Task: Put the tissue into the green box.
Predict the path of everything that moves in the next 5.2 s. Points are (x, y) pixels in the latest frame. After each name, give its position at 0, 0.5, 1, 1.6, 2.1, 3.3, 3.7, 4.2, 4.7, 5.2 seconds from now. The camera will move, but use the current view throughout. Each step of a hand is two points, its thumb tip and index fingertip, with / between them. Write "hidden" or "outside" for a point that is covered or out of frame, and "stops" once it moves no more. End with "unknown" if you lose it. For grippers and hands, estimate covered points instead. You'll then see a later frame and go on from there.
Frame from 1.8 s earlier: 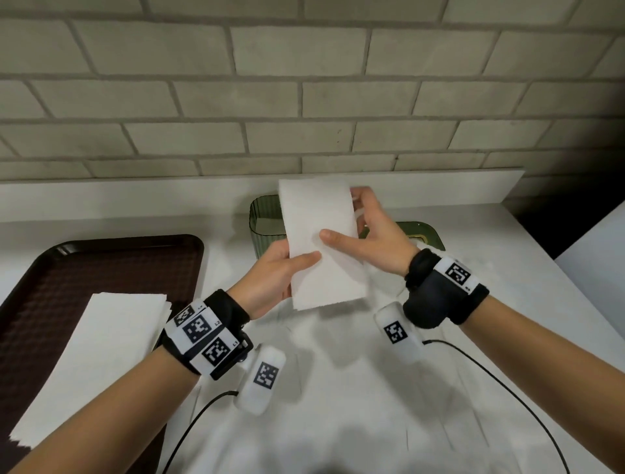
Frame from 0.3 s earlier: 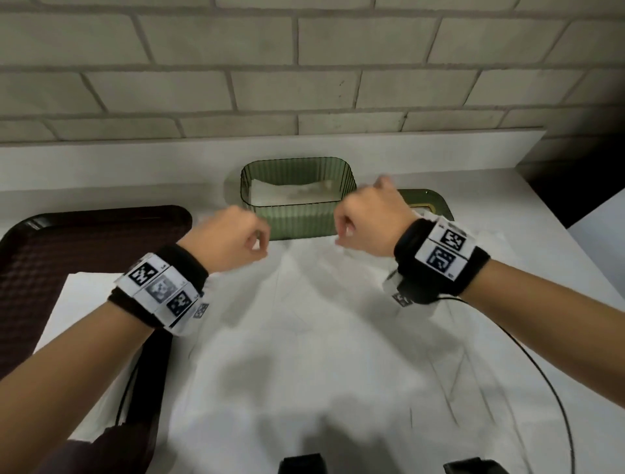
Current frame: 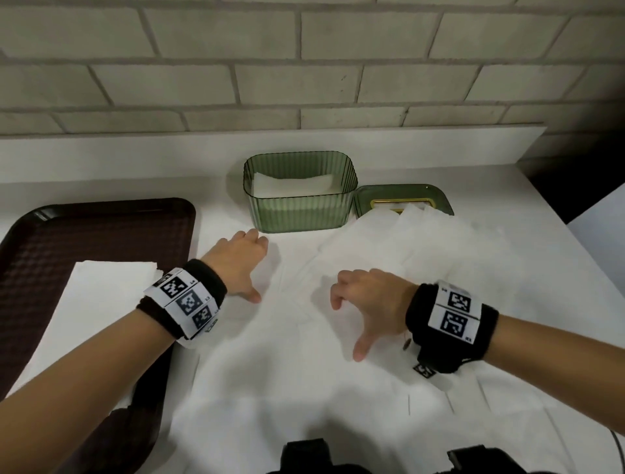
white tissue: (342, 313) (334, 314) (310, 236) (302, 230) (307, 230) (301, 188) stops
white tissue: hidden hidden hidden hidden hidden hidden hidden (280, 350) (307, 316) (347, 321)
left hand: (259, 300)/(260, 254) (252, 268)/(259, 248) (274, 218)/(286, 170) (272, 195)/(294, 157) (279, 209)/(307, 174) (284, 176)/(260, 197) (271, 201)/(269, 198) (267, 365)/(261, 328) (309, 322)/(313, 304) (348, 327)/(339, 261)
right hand: (352, 355)/(339, 308) (354, 309)/(375, 306) (338, 226)/(332, 219) (330, 224)/(328, 219) (326, 220)/(327, 213) (302, 167)/(341, 196) (317, 173)/(343, 190) (443, 310)/(415, 274) (488, 318)/(474, 255) (481, 294)/(482, 287)

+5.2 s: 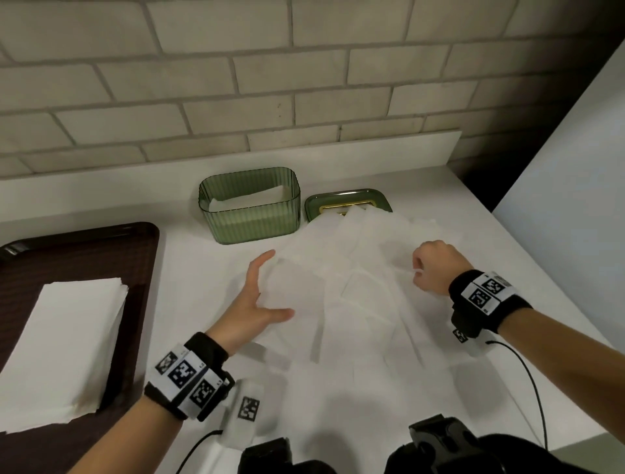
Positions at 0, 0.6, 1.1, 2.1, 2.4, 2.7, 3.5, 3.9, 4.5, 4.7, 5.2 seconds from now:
white tissue: (293, 308) (297, 324) (288, 308) (322, 257) hidden hidden hidden hidden hidden hidden hidden
white tissue: hidden hidden hidden (383, 262) (342, 256) (332, 259) (242, 183) (252, 201) stops
left hand: (293, 312)/(282, 257) (272, 263)/(311, 293) (281, 295)/(289, 279) (323, 227)/(340, 224) (335, 238)/(344, 225) (329, 253)/(317, 208) (210, 173)/(212, 155) (228, 189)/(219, 198) (326, 240)/(327, 239) (369, 268)/(370, 248) (374, 272)/(390, 254)
right hand: (417, 276)/(418, 270) (317, 319)/(316, 313) (301, 337)/(312, 316) (384, 240)/(369, 224) (342, 224)/(332, 199) (329, 226)/(324, 195) (266, 175)/(264, 172) (259, 185)/(286, 202) (403, 256)/(401, 248) (427, 297)/(430, 274) (427, 314)/(446, 304)

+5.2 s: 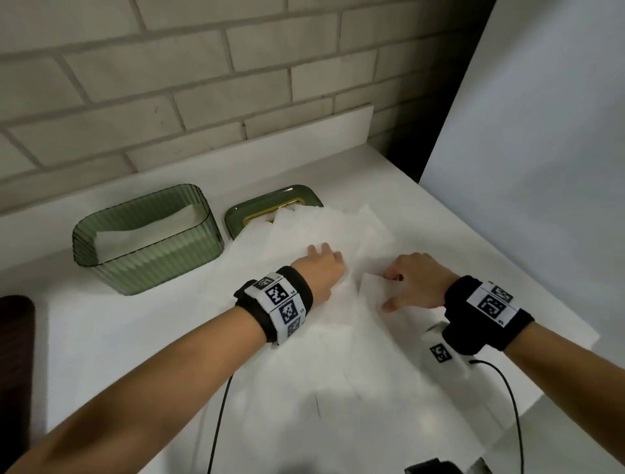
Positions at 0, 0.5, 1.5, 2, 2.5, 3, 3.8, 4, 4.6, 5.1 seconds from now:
white tissue: (332, 279) (340, 267) (260, 336) (252, 344) (294, 350) (282, 341) hidden hidden hidden hidden
white tissue: (395, 318) (380, 320) (306, 299) (313, 298) (326, 267) (384, 235) (278, 297) (278, 297) (197, 257) (141, 225)
left hand: (318, 280)/(330, 254) (309, 249)/(331, 238) (246, 289)/(278, 285) (238, 290)/(236, 276) (291, 331)/(282, 299) (259, 315)/(252, 299) (210, 281)/(231, 274) (222, 284)/(226, 271) (136, 240)/(121, 230) (89, 232)/(97, 232)
right hand: (380, 312)/(396, 297) (395, 282)/(394, 277) (318, 265)/(313, 256) (323, 266)/(317, 246) (345, 225)/(333, 208) (383, 222)/(372, 205) (322, 265)/(310, 254) (322, 263)/(312, 251) (245, 222)/(267, 197) (165, 196)/(180, 208)

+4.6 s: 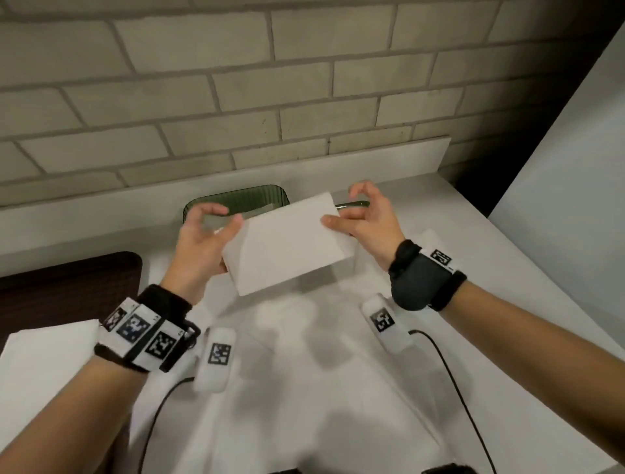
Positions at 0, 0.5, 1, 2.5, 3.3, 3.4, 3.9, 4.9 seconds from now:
white tissue: (288, 244) (238, 213) (242, 222) (236, 223) stops
white tissue: hidden hidden hidden (310, 306) (312, 272) (312, 272) (312, 272) hidden
white tissue: hidden hidden hidden hidden (368, 363) (369, 363) (363, 352) (307, 291)
white tissue: hidden hidden hidden hidden (380, 266) (379, 265) (377, 245) (351, 281)
left hand: (243, 221)/(233, 212) (197, 211)/(202, 212) (221, 207)/(204, 227) (291, 315)/(299, 295) (362, 372)/(385, 324) (347, 366)/(385, 337) (343, 364)/(365, 353) (282, 241)/(332, 257)
right hand: (329, 223)/(352, 204) (260, 192)/(268, 204) (241, 203)/(281, 225) (391, 257)/(408, 252) (374, 267)/(401, 246) (373, 269)/(398, 249) (384, 239)/(398, 248) (368, 267)/(364, 249)

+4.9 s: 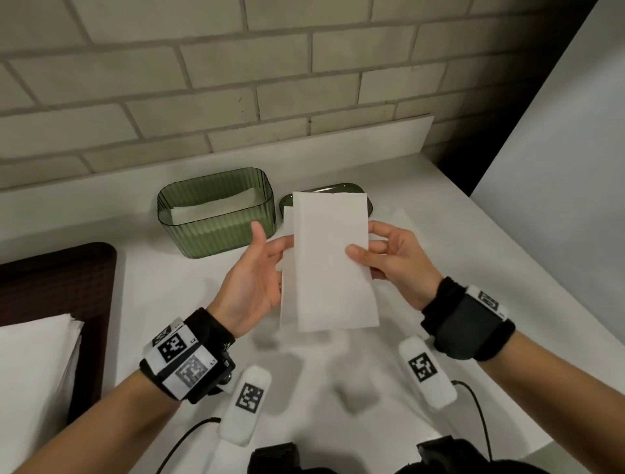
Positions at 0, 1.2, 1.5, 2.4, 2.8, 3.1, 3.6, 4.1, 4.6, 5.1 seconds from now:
white tissue: (334, 262) (283, 321) (283, 317) hidden hidden hidden hidden hidden hidden hidden
white tissue: hidden (357, 274) (357, 274) (281, 312) (277, 322) (257, 319) (266, 323) (265, 309) hidden hidden
white tissue: hidden hidden hidden hidden hidden hidden (337, 246) (359, 218) (283, 304) (270, 305)
left hand: (262, 224)/(314, 238) (270, 317)/(279, 288) (267, 318)/(259, 262) (265, 294)/(280, 280) (265, 314)/(275, 280) (246, 313)/(254, 282) (251, 315)/(253, 287) (249, 307)/(260, 289) (249, 296)/(263, 275) (257, 294)/(262, 271)
right hand: (351, 247)/(346, 230) (366, 269)/(352, 230) (359, 257)/(365, 243) (278, 283)/(275, 271) (301, 279)/(298, 256) (370, 308)/(352, 260) (371, 276)/(347, 236) (354, 209)/(362, 218) (282, 267)/(285, 267) (280, 272)/(287, 273)

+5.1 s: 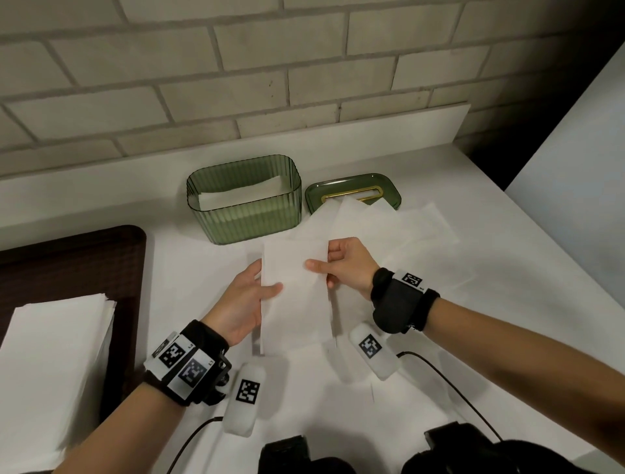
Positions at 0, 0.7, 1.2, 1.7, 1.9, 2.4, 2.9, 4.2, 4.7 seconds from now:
white tissue: (296, 295) (292, 269) (244, 175) (247, 193) stops
white tissue: hidden hidden hidden hidden hidden hidden (409, 312) (342, 275) (339, 263)
left hand: (283, 283)/(289, 260) (282, 257)/(280, 237) (207, 188)/(196, 160) (209, 193)/(224, 201) (216, 191)/(205, 212) (332, 266)/(331, 261) (391, 343)/(369, 296) (327, 289)/(336, 244) (301, 256)/(323, 238)
right hand: (307, 262)/(313, 263) (288, 278)/(299, 247) (274, 160)/(283, 131) (270, 184)/(272, 174) (251, 189)/(293, 196) (386, 260)/(384, 247) (419, 297)/(402, 281) (366, 241)/(376, 253) (362, 236)/(361, 236)

